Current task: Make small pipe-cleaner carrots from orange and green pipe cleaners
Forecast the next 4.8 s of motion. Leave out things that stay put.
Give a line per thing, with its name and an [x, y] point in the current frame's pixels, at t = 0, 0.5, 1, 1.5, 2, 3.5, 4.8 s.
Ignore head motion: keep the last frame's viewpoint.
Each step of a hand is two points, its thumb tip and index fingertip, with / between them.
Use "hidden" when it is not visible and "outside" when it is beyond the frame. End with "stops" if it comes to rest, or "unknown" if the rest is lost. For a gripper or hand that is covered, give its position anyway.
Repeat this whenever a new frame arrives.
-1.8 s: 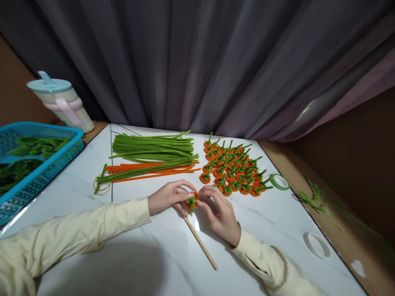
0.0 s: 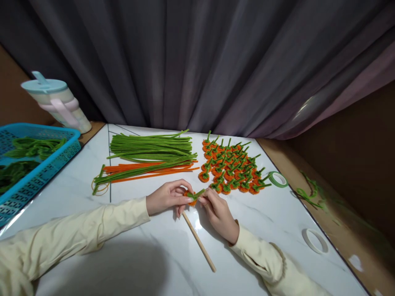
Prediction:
orange and green pipe-cleaner carrot: [192, 197] [191, 196] [193, 197] [193, 195] [187, 186] [189, 195] [187, 194]
wooden dowel stick: [199, 241] [199, 241] [199, 241] [199, 241] [196, 236] [219, 226] [219, 222]
left hand: [193, 199]/[192, 195] [194, 202]/[194, 195] [193, 201]/[196, 188] [191, 192]/[197, 188] [191, 194]/[191, 182] [186, 201]/[192, 195] [187, 201]/[190, 188]
right hand: [202, 196]/[200, 203] [202, 197]/[200, 204] [204, 197]/[202, 204] [204, 200]/[199, 203] [188, 224]/[190, 221] [197, 203]/[191, 188] [199, 204]/[188, 191]

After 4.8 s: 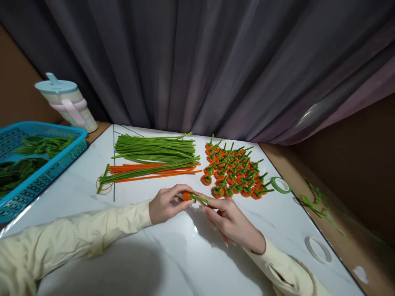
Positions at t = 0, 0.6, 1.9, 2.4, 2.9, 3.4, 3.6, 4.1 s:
wooden dowel stick: [222, 226] [222, 225] [220, 226] [218, 230] [216, 230] [212, 226] stops
left hand: [190, 203]/[193, 191] [188, 202]/[195, 201] [193, 190]/[194, 193] [193, 191]/[198, 196] [193, 188]/[194, 195] [196, 199]/[195, 185] [194, 198]/[195, 184] [192, 201]/[197, 187]
right hand: [202, 207]/[191, 194] [201, 207]/[190, 207] [197, 207]/[190, 203] [199, 207]/[197, 218] [198, 208]/[195, 217] [198, 205]/[196, 188] [198, 204]/[195, 189] [199, 209]/[192, 195]

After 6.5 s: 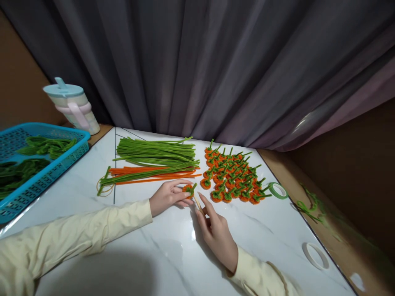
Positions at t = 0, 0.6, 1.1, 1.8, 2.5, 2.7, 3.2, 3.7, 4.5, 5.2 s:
orange and green pipe-cleaner carrot: [189, 191] [190, 191] [192, 205] [195, 200] stops
wooden dowel stick: [211, 229] [212, 230] hidden hidden hidden hidden hidden hidden [210, 239] [210, 239]
left hand: [193, 194]/[193, 185] [192, 191]/[193, 186] [195, 204]/[194, 203] [191, 209]/[197, 204] [191, 211]/[200, 206] [191, 208]/[197, 205] [193, 209]/[194, 204] [193, 208]/[197, 201] [192, 205]/[198, 199] [192, 204]/[196, 198]
right hand: [200, 213]/[198, 194] [202, 209]/[200, 199] [202, 215]/[193, 207] [203, 219]/[193, 209] [203, 215]/[193, 207] [203, 213]/[194, 207] [200, 213]/[194, 207] [201, 213]/[194, 207] [202, 217]/[195, 207] [201, 207]/[197, 204]

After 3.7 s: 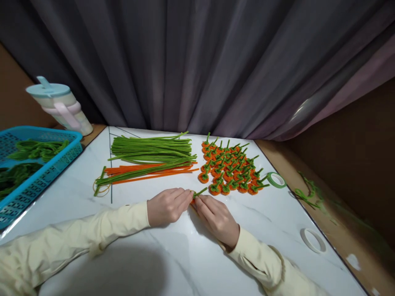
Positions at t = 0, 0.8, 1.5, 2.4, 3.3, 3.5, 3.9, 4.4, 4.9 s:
orange and green pipe-cleaner carrot: [194, 197] [193, 197] [192, 194] [193, 197] [194, 199] [193, 201] [191, 199] [191, 201] [191, 208]
left hand: [191, 202]/[195, 196] [189, 200]/[196, 194] [190, 199]/[193, 193] [190, 195]/[189, 196] [188, 198]/[193, 204] [188, 199]/[194, 205] [190, 191]/[188, 199] [190, 192]/[187, 200] [193, 197]/[188, 205]
right hand: [198, 207]/[192, 201] [200, 211]/[192, 202] [199, 201]/[194, 198] [195, 198]/[194, 198] [197, 199]/[194, 198] [198, 201]/[194, 203] [200, 200]/[193, 198] [201, 203]/[194, 198] [200, 208]/[192, 206]

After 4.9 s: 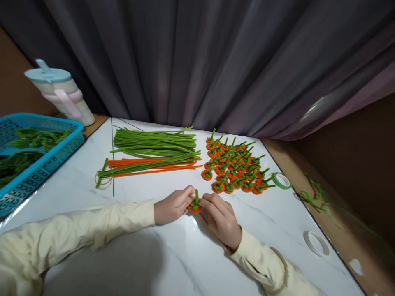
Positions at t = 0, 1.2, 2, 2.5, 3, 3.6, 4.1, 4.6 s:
wooden dowel stick: [216, 232] [216, 232] [216, 232] [216, 232] [214, 245] [209, 244] [204, 244] [203, 244]
left hand: [197, 194]/[192, 202] [197, 197]/[193, 205] [197, 203]/[198, 200] [198, 211]/[201, 201] [194, 204]/[200, 199] [194, 206]/[200, 198] [192, 204]/[202, 197] [194, 202]/[201, 196]
right hand: [204, 206]/[196, 204] [205, 209]/[193, 210] [198, 209]/[194, 201] [199, 209]/[195, 207] [196, 206]/[198, 204] stops

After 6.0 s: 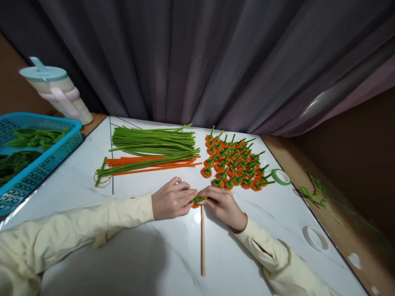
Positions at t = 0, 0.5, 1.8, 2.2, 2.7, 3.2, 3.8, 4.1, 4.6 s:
wooden dowel stick: [203, 239] [202, 237] [201, 237] [208, 240] [211, 239] [215, 240] stops
right hand: [200, 200]/[196, 200] [202, 201]/[195, 199] [201, 200]/[196, 200] [202, 199]/[197, 200] [200, 200]/[198, 199] [200, 199]/[198, 199] [200, 199]/[197, 193] [201, 201]/[201, 198] [203, 204]/[205, 203]

